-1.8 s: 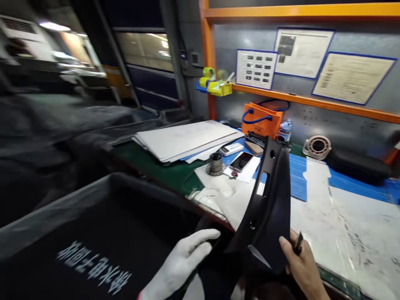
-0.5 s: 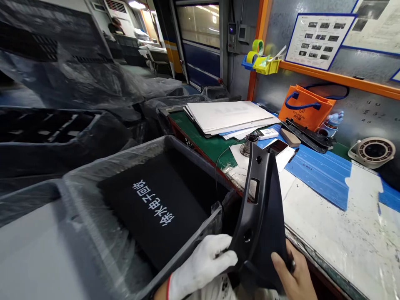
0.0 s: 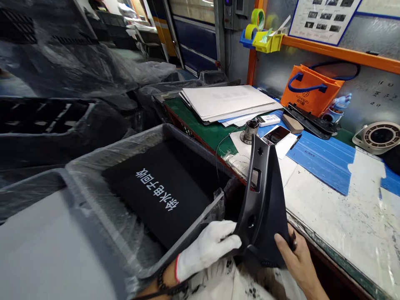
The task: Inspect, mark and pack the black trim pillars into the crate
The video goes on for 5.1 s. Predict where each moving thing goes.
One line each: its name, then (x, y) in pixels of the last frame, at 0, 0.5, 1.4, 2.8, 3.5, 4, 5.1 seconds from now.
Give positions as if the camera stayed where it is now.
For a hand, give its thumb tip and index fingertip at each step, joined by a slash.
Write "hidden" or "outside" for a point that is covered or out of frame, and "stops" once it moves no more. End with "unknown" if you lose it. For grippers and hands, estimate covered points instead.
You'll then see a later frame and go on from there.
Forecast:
black trim pillar: (265, 202) (270, 202) (267, 200) (311, 177) (240, 212) (240, 213) (239, 210)
small trimming knife: (292, 242) (304, 226) (324, 206) (330, 233) (260, 235) (255, 232) (252, 233)
left hand: (237, 238)/(224, 246) (236, 236)/(228, 247) (234, 240)/(228, 252) (227, 201)/(231, 197) (249, 254)/(247, 249) (253, 261)/(247, 254) (247, 252)/(244, 251)
right hand: (276, 232)/(270, 223) (287, 220)/(282, 213) (309, 195)/(309, 199) (331, 206)/(324, 193) (264, 235)/(268, 245) (258, 234)/(265, 237) (255, 235)/(259, 242)

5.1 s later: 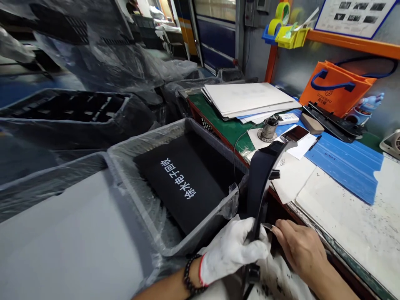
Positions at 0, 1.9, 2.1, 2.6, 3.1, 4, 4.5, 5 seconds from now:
black trim pillar: (258, 204) (214, 172) (208, 172) (215, 168) (233, 176) (235, 177) stops
small trimming knife: (271, 228) hidden (279, 136) (298, 210) (299, 203) (286, 216) (270, 220) (271, 217)
black marker pen: (274, 119) hidden (296, 120) (295, 205) (298, 199) (294, 211) (281, 215) (284, 214)
left hand: (267, 246)/(262, 244) (200, 178)/(200, 179) (193, 175)/(200, 177) (203, 170)/(205, 182) (222, 182)/(223, 198) (227, 180)/(230, 193) (229, 178)/(236, 181) (229, 179)/(234, 185)

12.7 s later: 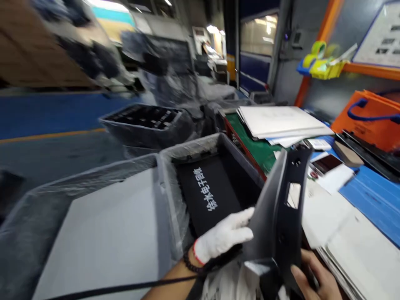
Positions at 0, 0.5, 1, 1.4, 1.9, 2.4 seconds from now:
black trim pillar: (283, 215) (282, 212) (264, 238) (268, 262) (272, 261) (273, 231)
small trimming knife: hidden hidden outside (300, 247) (295, 251) (316, 244)
left hand: (259, 237)/(272, 214) (256, 239)/(264, 218) (279, 225)/(280, 234) (286, 264)/(284, 270) (291, 277)/(287, 283) (267, 220)/(271, 230)

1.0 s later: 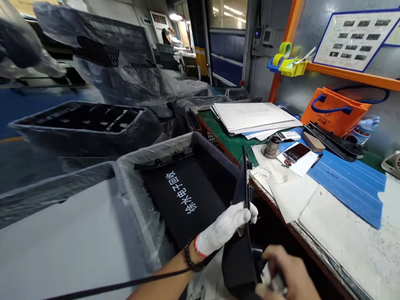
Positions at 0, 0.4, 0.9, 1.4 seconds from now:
black trim pillar: (241, 229) (246, 250) (249, 249) (248, 220)
small trimming knife: (277, 285) (274, 230) (271, 234) (286, 223)
left hand: (254, 214)/(257, 222) (261, 246)/(262, 254) (266, 257)/(264, 264) (242, 211)/(247, 220)
right hand: (271, 273)/(270, 256) (279, 232)/(277, 237) (275, 234)/(281, 250) (283, 230)/(278, 227)

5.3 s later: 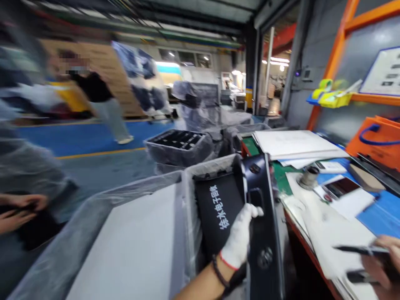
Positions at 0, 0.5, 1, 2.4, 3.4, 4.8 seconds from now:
black trim pillar: (262, 221) (256, 217) (267, 229) (274, 237) (278, 247) (252, 209)
small trimming knife: (361, 277) (328, 279) (336, 247) (326, 281) (306, 270) (336, 176)
black marker pen: (366, 251) (332, 263) (339, 233) (343, 275) (317, 264) (317, 165)
left hand: (249, 203)/(255, 216) (246, 199)/(250, 209) (255, 212)/(259, 227) (264, 216)/(271, 235) (269, 221)/(280, 233) (241, 200)/(253, 210)
right hand: (383, 239)/(371, 235) (312, 261)/(311, 267) (316, 225)/(313, 225) (304, 255)/(305, 257) (292, 247)/(289, 254) (319, 172)/(334, 167)

